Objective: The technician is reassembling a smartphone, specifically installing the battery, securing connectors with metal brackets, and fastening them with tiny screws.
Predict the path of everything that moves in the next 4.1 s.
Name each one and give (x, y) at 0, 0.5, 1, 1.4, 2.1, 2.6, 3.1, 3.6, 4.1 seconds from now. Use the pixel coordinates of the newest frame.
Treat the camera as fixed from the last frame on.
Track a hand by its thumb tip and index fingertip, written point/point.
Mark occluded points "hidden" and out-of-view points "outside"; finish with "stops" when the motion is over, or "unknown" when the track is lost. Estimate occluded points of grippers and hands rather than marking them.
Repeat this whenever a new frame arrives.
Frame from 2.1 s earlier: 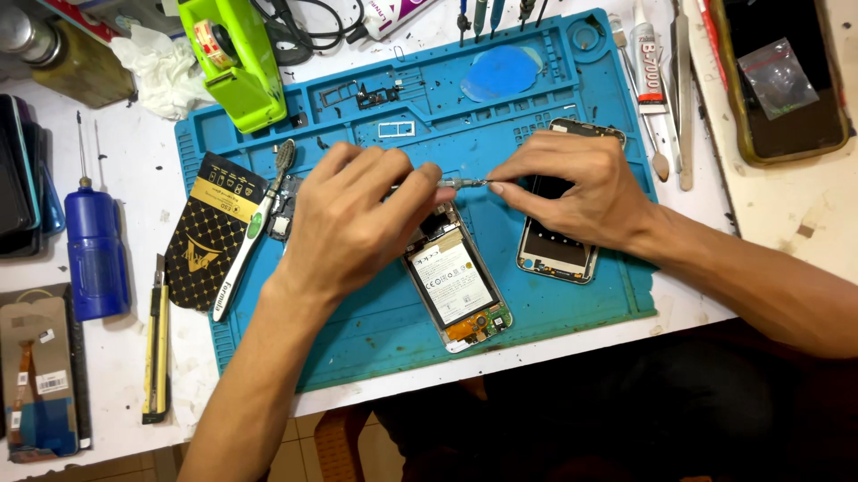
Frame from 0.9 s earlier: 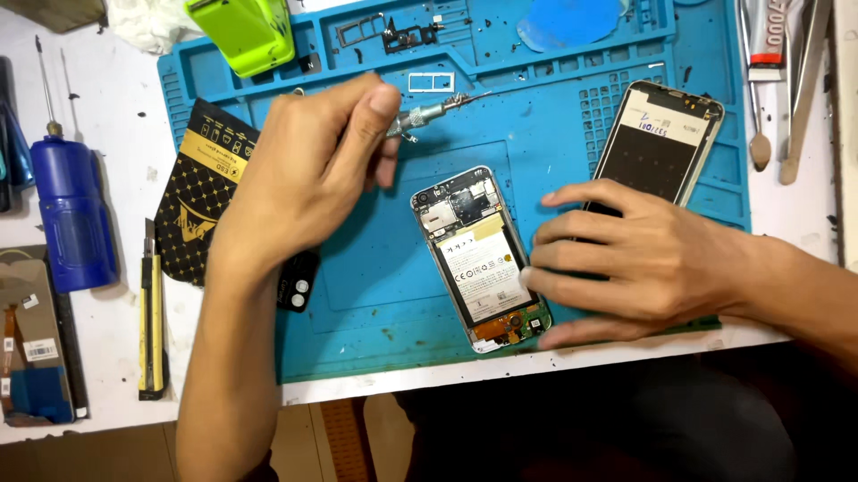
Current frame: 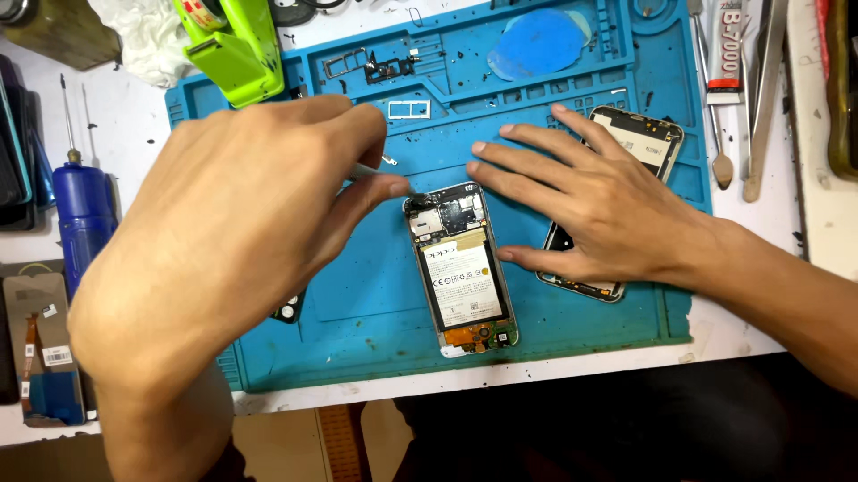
opened smartphone with white battery: (461, 270) (475, 276) (470, 277) (470, 275) (479, 291) (494, 303) (513, 337) (500, 313) (493, 304)
left hand: (402, 184)/(338, 181) (463, 183)/(436, 182) (427, 184)/(449, 174) (438, 190)/(467, 170) (457, 201)/(489, 153) (467, 177)/(484, 170) (507, 172)/(514, 177) (481, 169)/(496, 163) (480, 200)/(490, 169)
right hand: (500, 258)/(472, 172) (506, 259)/(486, 190) (506, 259)/(486, 193) (506, 256)/(496, 199) (517, 251)/(512, 196) (519, 263)/(513, 189) (514, 252)/(507, 174) (505, 285)/(503, 179) (502, 289)/(507, 184)

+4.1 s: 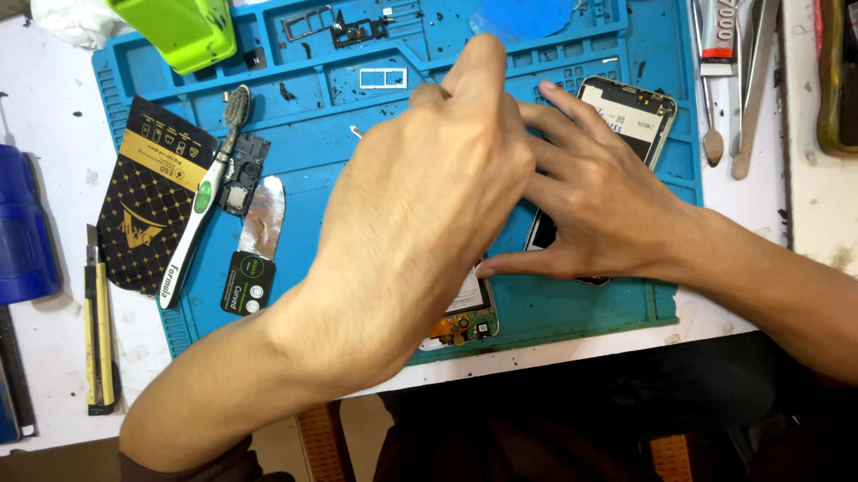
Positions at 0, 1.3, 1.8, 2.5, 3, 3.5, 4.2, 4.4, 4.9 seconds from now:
silver precision screwdriver: hidden (413, 157) (416, 176) (407, 171) (405, 174) (405, 172) (395, 182) (352, 190) (340, 193)
opened smartphone with white battery: (468, 292) (427, 271) stops
left hand: (453, 177)/(462, 142) (414, 173)/(379, 164) (421, 185)/(385, 177) (411, 181)/(373, 172) (413, 182)/(371, 178) (405, 179)/(368, 177) (401, 188)/(372, 176) (368, 186)/(332, 190) (363, 187)/(316, 205)
right hand: (478, 274)/(481, 160) (480, 209)/(484, 165) (487, 179)/(485, 165) (489, 175)/(484, 155) (486, 177)/(480, 157) (495, 167)/(494, 159) (475, 194)/(477, 114) (474, 209)/(466, 156) (463, 251)/(433, 184)

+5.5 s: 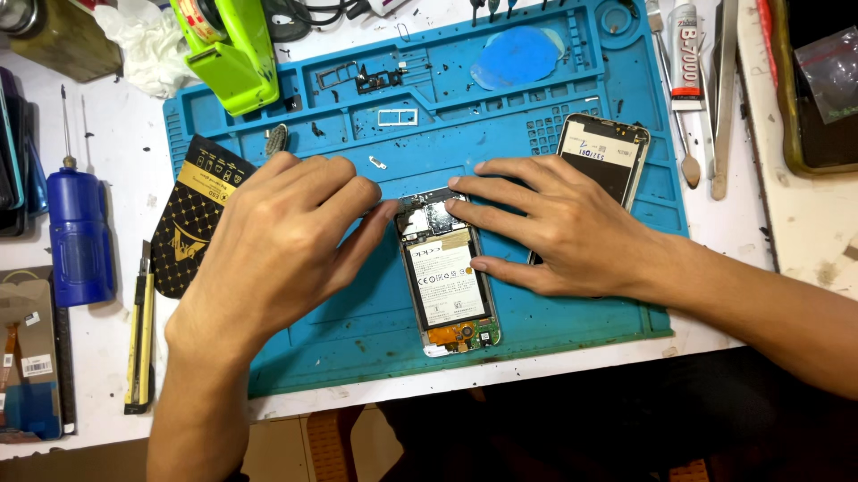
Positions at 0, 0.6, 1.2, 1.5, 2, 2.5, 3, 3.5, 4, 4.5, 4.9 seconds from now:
left hand: (394, 202)/(355, 217) (400, 211)/(403, 193) (406, 195)/(411, 179) (410, 183)/(410, 183) (405, 187)/(418, 191) (403, 177)/(408, 179) (407, 172)/(406, 185) (405, 184)/(413, 193) (443, 207)/(411, 193) (450, 213)/(413, 205) (450, 208)/(410, 206)
right hand: (473, 261)/(450, 206) (471, 267)/(454, 212) (472, 267)/(454, 213) (472, 266)/(455, 212) (474, 265)/(456, 216) (472, 265)/(452, 212) (471, 267)/(454, 214) (472, 265)/(453, 213) (484, 225)/(484, 200) (482, 211)/(485, 200) (487, 204)/(489, 196)

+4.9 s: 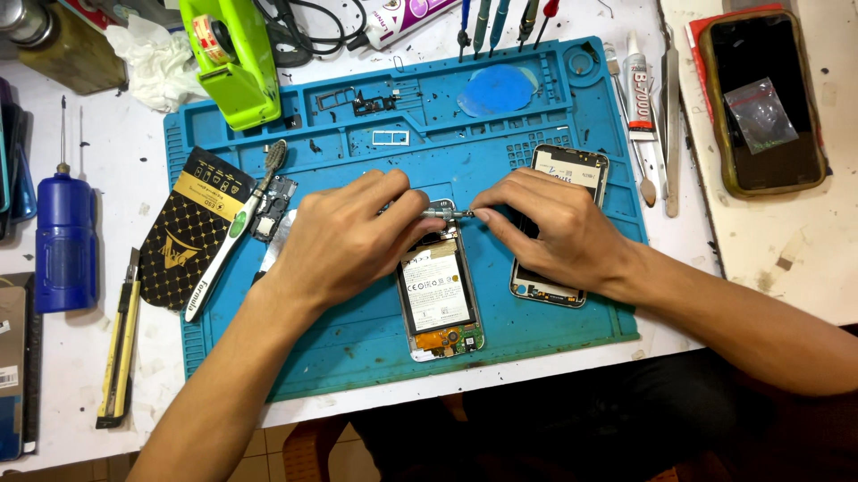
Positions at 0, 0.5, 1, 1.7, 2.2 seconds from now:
left hand: (443, 217)/(406, 215) (437, 208)/(393, 212) (434, 205)/(388, 215) (435, 207)/(389, 214) (436, 212)/(395, 211)

